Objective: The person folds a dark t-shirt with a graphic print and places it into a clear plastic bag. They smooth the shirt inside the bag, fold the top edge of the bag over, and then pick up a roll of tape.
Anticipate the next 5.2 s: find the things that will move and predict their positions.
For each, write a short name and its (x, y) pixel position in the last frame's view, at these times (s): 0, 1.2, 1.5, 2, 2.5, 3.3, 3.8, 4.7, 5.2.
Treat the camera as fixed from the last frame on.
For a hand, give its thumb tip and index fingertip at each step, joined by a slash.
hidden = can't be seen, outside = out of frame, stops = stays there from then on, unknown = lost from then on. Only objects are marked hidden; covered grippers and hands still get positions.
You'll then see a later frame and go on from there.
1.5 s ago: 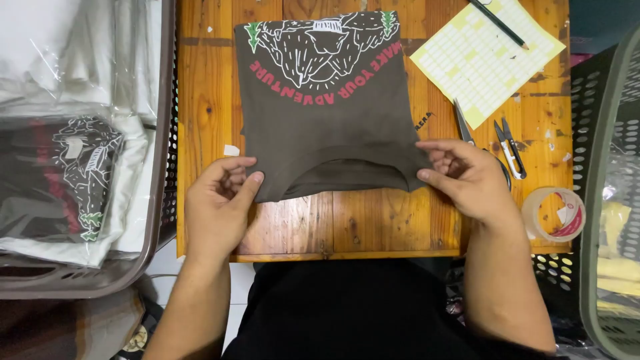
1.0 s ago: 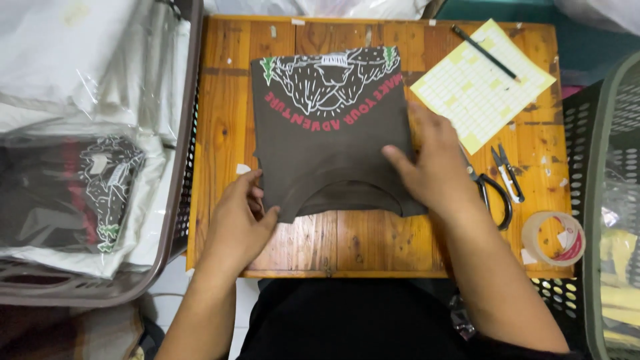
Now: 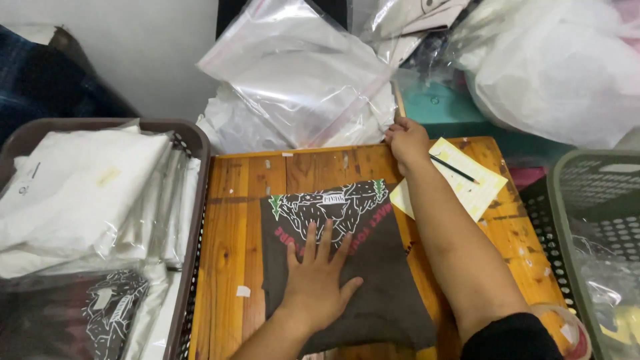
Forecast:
dark t-shirt with mountain print: (342, 268) (336, 239) (336, 249) (344, 272) (331, 293) stops
clear plastic bag: hidden hidden (389, 97) (436, 107) (407, 254) (360, 250) (335, 216) (327, 227) (337, 204)
left hand: (362, 278)/(349, 234) (370, 264)/(350, 225) (365, 279)/(350, 229) (362, 279)/(349, 235) (373, 292)/(343, 247) (268, 243)/(282, 221) (282, 230)/(280, 225) (221, 261)/(266, 232) (271, 234)/(261, 216)
right hand: (390, 134)/(395, 118) (382, 123)/(361, 109) (399, 136)/(386, 119) (470, 128)/(474, 120) (386, 346)/(389, 324) (465, 286)/(465, 281) (383, 280)/(403, 258) (406, 191)/(394, 189) (383, 191)/(382, 192)

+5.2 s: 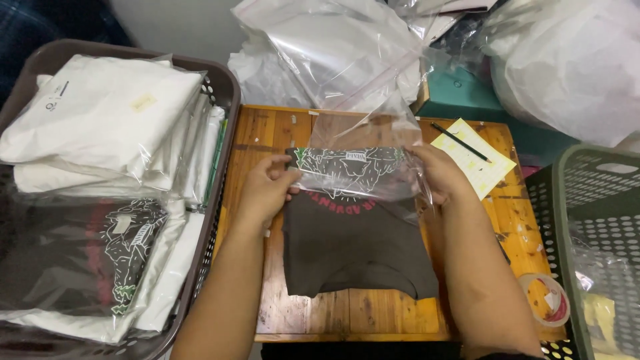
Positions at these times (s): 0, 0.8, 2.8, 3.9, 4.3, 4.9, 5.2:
dark t-shirt with mountain print: (355, 222) (361, 221) (348, 241) (351, 235) (352, 234) (350, 234) (351, 239)
clear plastic bag: (362, 155) (383, 167) (379, 200) (320, 144) (324, 136) (318, 136) (325, 151)
left hand: (298, 173)/(288, 157) (323, 150)/(329, 136) (296, 241)/(304, 227) (275, 196)/(237, 169) (277, 193)/(243, 171) (276, 203)/(235, 178) (285, 219)/(250, 188)
right hand: (406, 149)/(403, 152) (351, 290)/(339, 262) (386, 226)/(400, 216) (396, 203)/(402, 201) (404, 205)/(408, 200) (396, 200)/(407, 191) (398, 199)/(402, 185)

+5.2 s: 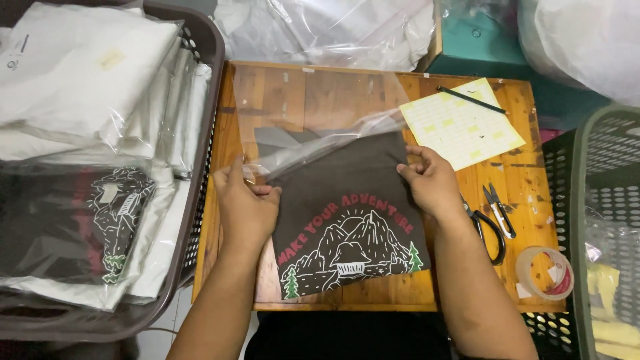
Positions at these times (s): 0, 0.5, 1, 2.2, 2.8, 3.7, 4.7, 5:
dark t-shirt with mountain print: (345, 212) (342, 209) (336, 209) (350, 236) (427, 247) (484, 233) (435, 237) (433, 239)
clear plastic bag: (318, 115) (313, 109) (309, 106) (316, 112) (322, 109) (346, 151) (318, 135) (316, 130)
left hand: (275, 191)/(237, 157) (274, 170)/(232, 144) (275, 166)/(237, 136) (265, 154)/(242, 125) (297, 161)/(295, 147) (352, 210)/(355, 187) (326, 219)/(326, 206) (326, 197)/(321, 197)
right hand: (399, 169)/(405, 153) (383, 154)/(403, 148) (372, 162)/(377, 144) (352, 209)/(352, 200) (436, 230)/(432, 222) (505, 230)/(509, 224) (446, 225)/(451, 225) (443, 229)/(447, 229)

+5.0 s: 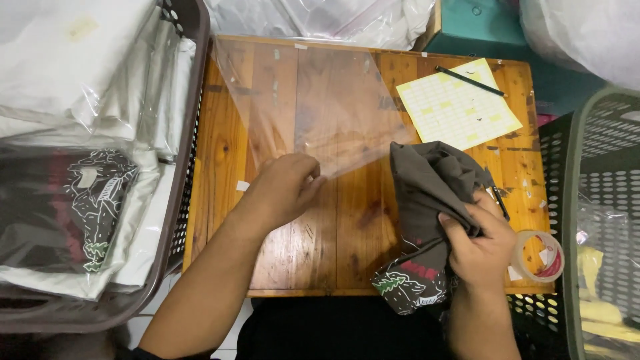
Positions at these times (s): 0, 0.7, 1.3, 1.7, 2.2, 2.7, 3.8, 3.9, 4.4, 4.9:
dark t-shirt with mountain print: (430, 224) (422, 224) (423, 225) (423, 226) (424, 226) (414, 222) (358, 220) (355, 214) (347, 214) (332, 204)
clear plastic bag: (310, 110) (306, 107) (306, 108) (307, 108) (306, 108) (310, 106) (300, 95) (300, 92) (304, 93) (310, 98)
left hand: (321, 181)/(316, 181) (310, 182)/(326, 162) (317, 189)/(318, 180) (316, 184)/(330, 174) (317, 190)/(328, 183) (315, 188)/(325, 175) (295, 163)/(310, 152) (289, 166)/(308, 144) (293, 158)/(313, 142) (289, 160)/(316, 150)
right hand: (441, 213)/(445, 213) (434, 215)/(436, 211) (434, 215)/(436, 212) (436, 214)/(438, 212) (436, 213)/(439, 209) (422, 216)/(425, 213) (358, 212)/(354, 189) (357, 209)/(350, 188) (345, 201)/(328, 175) (334, 180)/(329, 146)

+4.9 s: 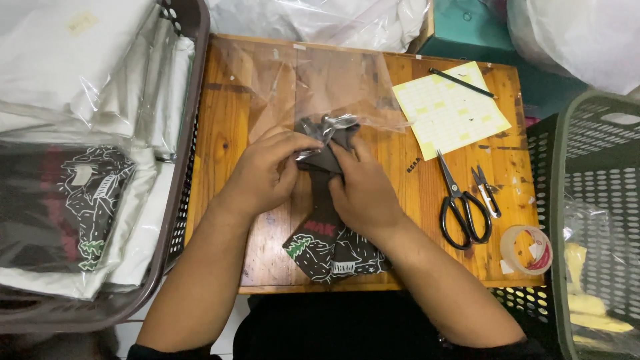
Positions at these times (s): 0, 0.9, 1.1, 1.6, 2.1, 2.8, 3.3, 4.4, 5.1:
dark t-shirt with mountain print: (332, 200) (341, 194) (342, 196) (345, 199) (347, 197) (343, 198) (341, 197) (333, 191) (335, 192)
clear plastic bag: (312, 95) (316, 92) (322, 96) (329, 96) (335, 100) (336, 110) (335, 111) (329, 111) (330, 110)
left hand: (291, 156)/(318, 146) (292, 154)/(322, 141) (293, 144)/(312, 141) (303, 155)/(315, 157) (307, 172)/(302, 142) (292, 156)/(267, 117) (273, 140)/(278, 107) (276, 125)/(274, 107) (293, 144)/(273, 115)
right hand: (334, 177)/(328, 143) (364, 155)/(372, 130) (375, 157)/(389, 145) (403, 156)/(414, 145) (404, 164)/(404, 158) (405, 164)/(412, 162) (299, 220)/(316, 162) (254, 196)/(270, 111) (281, 222)/(297, 144)

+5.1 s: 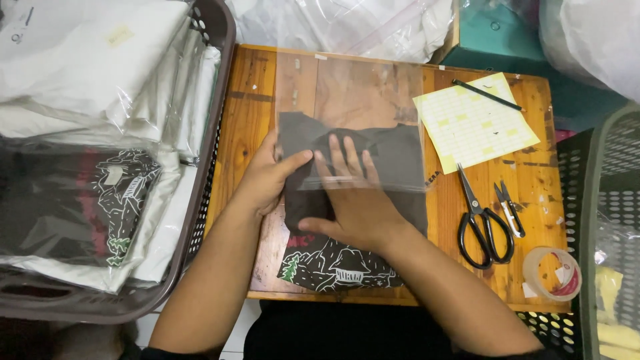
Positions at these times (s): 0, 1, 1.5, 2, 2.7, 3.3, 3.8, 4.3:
dark t-shirt with mountain print: (352, 205) (357, 204) (357, 205) (359, 213) (359, 216) (363, 226) (358, 224) (355, 211)
clear plastic bag: (350, 122) (363, 124) (365, 126) (370, 134) (372, 138) (370, 146) (368, 146) (363, 138)
left hand: (312, 155)/(294, 125) (313, 157)/(307, 136) (307, 159)/(307, 136) (306, 168)/(311, 151) (299, 173)/(302, 167) (297, 204)/(306, 187) (304, 206)/(313, 202) (316, 219)/(296, 183)
right hand: (297, 232)/(316, 155) (416, 177)/(423, 154) (432, 187)/(438, 156) (434, 185)/(445, 155) (424, 201)/(449, 167) (425, 210)/(423, 195) (436, 209)/(429, 181) (416, 213)/(455, 176)

